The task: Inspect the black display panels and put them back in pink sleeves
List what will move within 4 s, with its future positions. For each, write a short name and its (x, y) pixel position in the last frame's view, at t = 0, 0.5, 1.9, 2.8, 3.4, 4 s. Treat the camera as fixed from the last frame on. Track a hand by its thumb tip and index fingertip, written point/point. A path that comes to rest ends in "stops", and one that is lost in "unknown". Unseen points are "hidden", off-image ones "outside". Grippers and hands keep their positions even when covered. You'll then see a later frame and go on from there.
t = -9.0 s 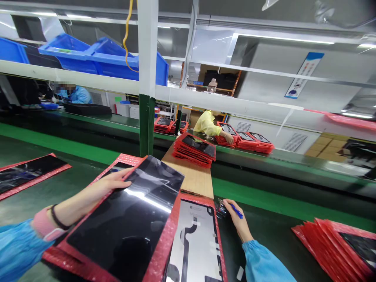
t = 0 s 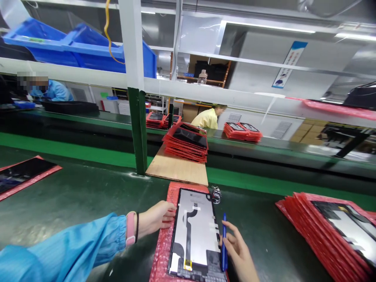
blue pen: (224, 243) (251, 241) (249, 213) (271, 211) (270, 203) (267, 200)
black display panel: (197, 233) (191, 218) (200, 178) (205, 181) (203, 182) (204, 177)
left hand: (178, 207)/(175, 210) (188, 202)/(190, 190) (188, 171)/(186, 150) (191, 170)/(189, 155) (190, 168)/(190, 154) (192, 169)/(193, 161)
right hand: (224, 234)/(221, 222) (255, 236)/(249, 218) (228, 192)/(239, 214) (234, 182)/(227, 183) (235, 181)/(237, 197) (233, 177)/(229, 181)

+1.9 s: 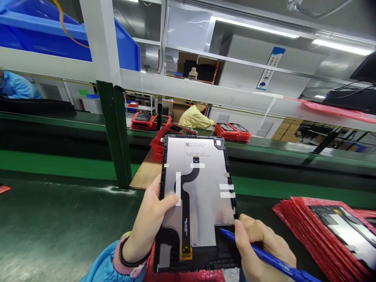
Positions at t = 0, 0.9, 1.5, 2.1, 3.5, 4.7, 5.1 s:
blue pen: (267, 256) (295, 252) (290, 236) (284, 229) (297, 258) (245, 253) (270, 261)
black display panel: (197, 202) (203, 204) (200, 205) (200, 197) (231, 193) (180, 178) (177, 194)
left hand: (180, 193)/(177, 163) (184, 191)/(181, 169) (183, 188)/(182, 167) (185, 188)/(186, 176) (184, 176)/(182, 181) (129, 171)/(131, 171) (128, 167)/(130, 169)
right hand: (234, 221)/(252, 256) (239, 204)/(229, 203) (240, 203)/(243, 222) (236, 195)/(231, 199) (273, 225)/(252, 198) (209, 230)/(210, 200) (226, 222)/(222, 233)

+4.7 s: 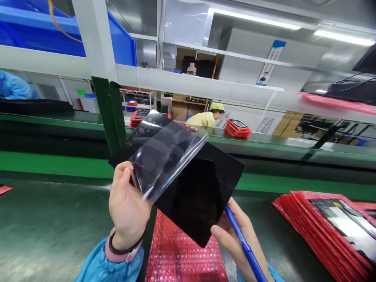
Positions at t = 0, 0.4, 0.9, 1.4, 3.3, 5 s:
blue pen: (246, 246) (270, 254) (283, 249) (256, 249) hidden (294, 222)
black display panel: (179, 174) (178, 190) (184, 199) (190, 211) (231, 229) (218, 225)
left hand: (128, 168)/(130, 168) (127, 164)/(129, 166) (139, 168)/(141, 173) (140, 175)/(157, 179) (202, 235)/(177, 182) (188, 192)/(193, 173)
right hand: (209, 224)/(210, 195) (227, 216)/(222, 227) (230, 211)/(220, 207) (215, 231)/(209, 200) unknown

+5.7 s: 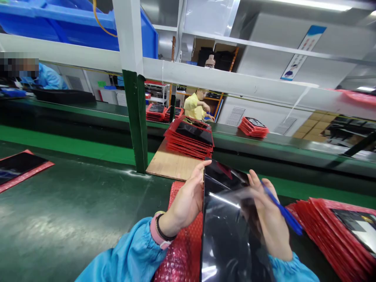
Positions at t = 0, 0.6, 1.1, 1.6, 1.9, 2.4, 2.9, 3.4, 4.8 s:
blue pen: (283, 210) (224, 212) (240, 202) (246, 204) (267, 240) (240, 256) (243, 255) (243, 247) (338, 265)
black display panel: (233, 225) (194, 248) (193, 255) (193, 257) (137, 234) (124, 216) stops
pink bubble sleeve: (187, 247) (187, 247) (203, 199) (215, 204) (173, 253) (147, 235) (149, 178) stops
black display panel: hidden hidden hidden hidden (199, 244) (199, 244) (199, 244) (197, 243) (221, 208)
left hand: (205, 173)/(210, 161) (169, 223)/(170, 213) (175, 225)/(170, 220) (182, 220)/(180, 213) (139, 206)/(138, 204) (126, 194)/(122, 188) (174, 232)/(174, 222) (178, 224)/(172, 220) (208, 182)/(200, 162)
right hand: (258, 187)/(258, 182) (212, 202)/(217, 203) (232, 191)/(231, 187) (238, 193)/(236, 188) (249, 212)/(235, 211) (210, 246)/(225, 263) (214, 242)/(227, 259) (220, 234)/(225, 249) (266, 218)/(263, 203)

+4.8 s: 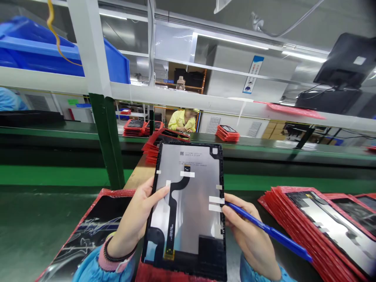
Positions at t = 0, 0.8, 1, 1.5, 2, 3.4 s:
blue pen: (269, 230) (241, 203) (246, 210) (243, 230) (247, 235) (249, 238)
black display panel: (188, 208) (191, 180) (195, 196) (203, 191) (200, 196) (170, 195)
left hand: (172, 185)/(170, 169) (172, 193)/(181, 184) (177, 202)/(193, 198) (184, 213)/(188, 218) (155, 174)/(156, 175) (126, 177)/(124, 188)
right hand: (222, 207)/(223, 196) (224, 185)/(217, 174) (232, 194)/(215, 195) (221, 215)/(217, 187) (230, 210)/(211, 197) (217, 218)/(220, 224)

